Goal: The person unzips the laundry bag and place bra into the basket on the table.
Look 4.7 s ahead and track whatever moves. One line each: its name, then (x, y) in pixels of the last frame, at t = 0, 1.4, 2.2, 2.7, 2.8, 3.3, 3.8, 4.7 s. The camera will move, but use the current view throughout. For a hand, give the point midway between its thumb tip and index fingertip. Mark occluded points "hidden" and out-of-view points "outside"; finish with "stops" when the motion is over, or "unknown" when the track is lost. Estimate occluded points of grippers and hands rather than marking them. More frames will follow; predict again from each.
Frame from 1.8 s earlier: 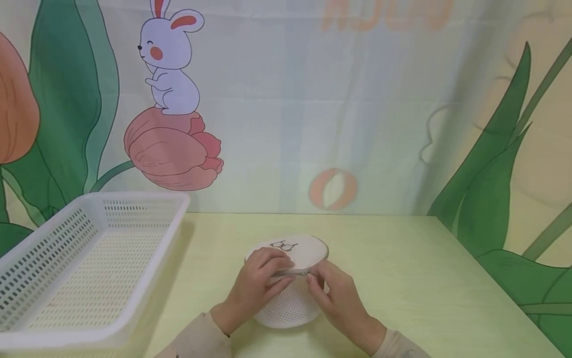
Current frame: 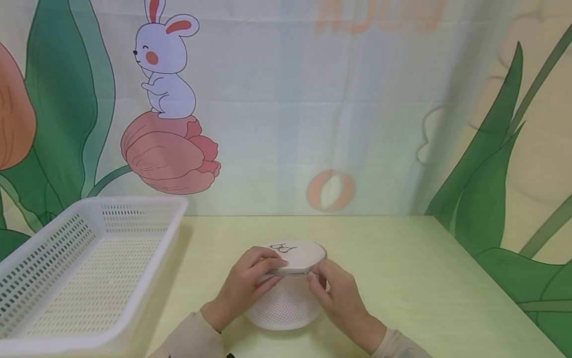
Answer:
left hand: (284, 263) (275, 255) (271, 253) (271, 251) (274, 252) (289, 259) (294, 260) (291, 265)
right hand: (311, 271) (319, 264) (322, 261) (321, 260) (320, 261) (316, 265) (309, 268) (305, 272)

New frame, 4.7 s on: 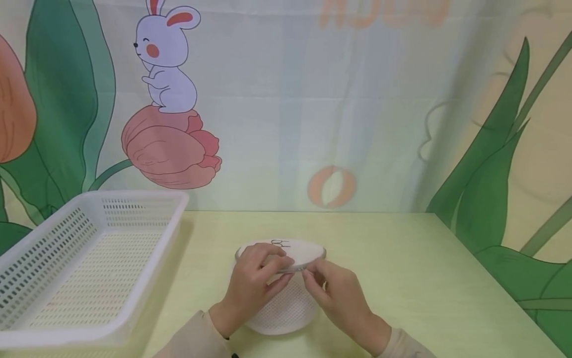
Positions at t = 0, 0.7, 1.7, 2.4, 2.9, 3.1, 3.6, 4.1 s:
left hand: (292, 261) (288, 260) (286, 259) (284, 259) (280, 257) (279, 257) stops
right hand: (305, 268) (309, 268) (312, 264) (313, 265) (316, 262) stops

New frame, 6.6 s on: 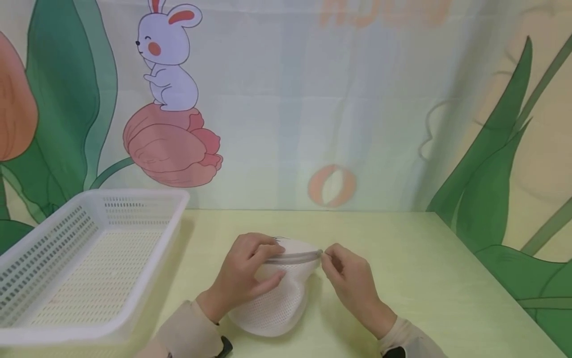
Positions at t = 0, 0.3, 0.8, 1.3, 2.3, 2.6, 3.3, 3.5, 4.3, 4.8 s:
left hand: (283, 252) (289, 250) (295, 253) (298, 256) (291, 259) (291, 259) (290, 258) (290, 258) (293, 256) (292, 254)
right hand: (323, 254) (319, 252) (317, 254) (312, 259) (310, 264) (311, 264) (314, 261) (315, 261) (314, 256) (317, 254)

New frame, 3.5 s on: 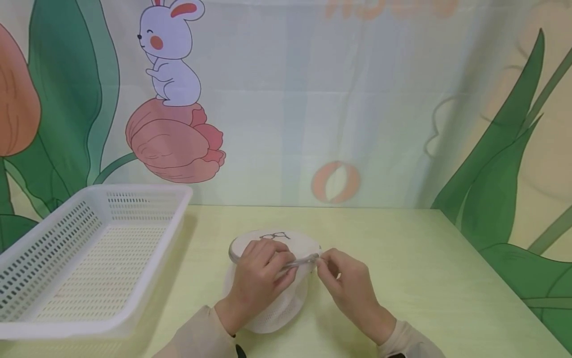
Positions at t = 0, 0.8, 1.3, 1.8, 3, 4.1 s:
white mesh laundry bag: (284, 294) (285, 292) (284, 290) (278, 281) stops
left hand: (293, 255) (296, 254) (296, 251) (284, 242) (255, 243) (249, 243)
right hand: (318, 258) (317, 253) (320, 252) (323, 250) stops

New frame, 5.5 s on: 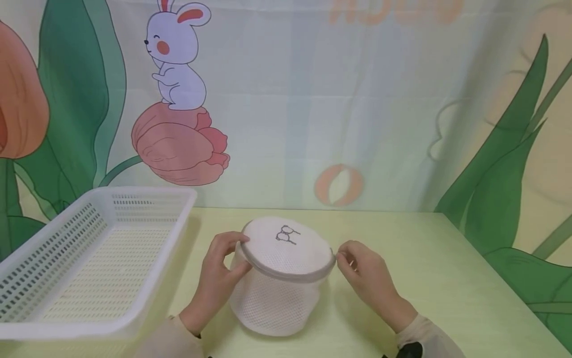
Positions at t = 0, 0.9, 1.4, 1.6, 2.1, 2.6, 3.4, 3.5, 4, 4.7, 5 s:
right hand: (335, 251) (322, 254) (302, 265) (298, 266) (293, 270) (295, 264) (316, 244) (320, 241) (342, 228) (366, 225) (370, 228)

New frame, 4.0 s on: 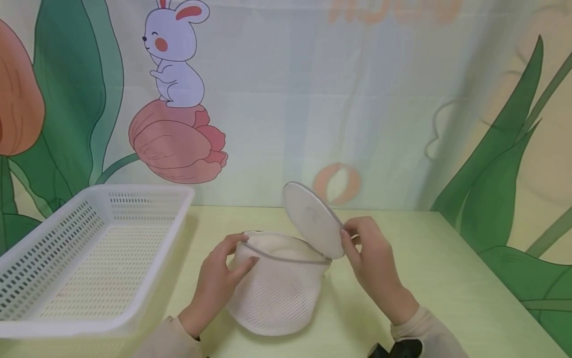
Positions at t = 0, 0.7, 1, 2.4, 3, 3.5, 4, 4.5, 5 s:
right hand: (340, 227) (364, 224) (367, 227) (370, 255) (372, 263) (370, 266) (376, 264) (374, 260) (367, 256)

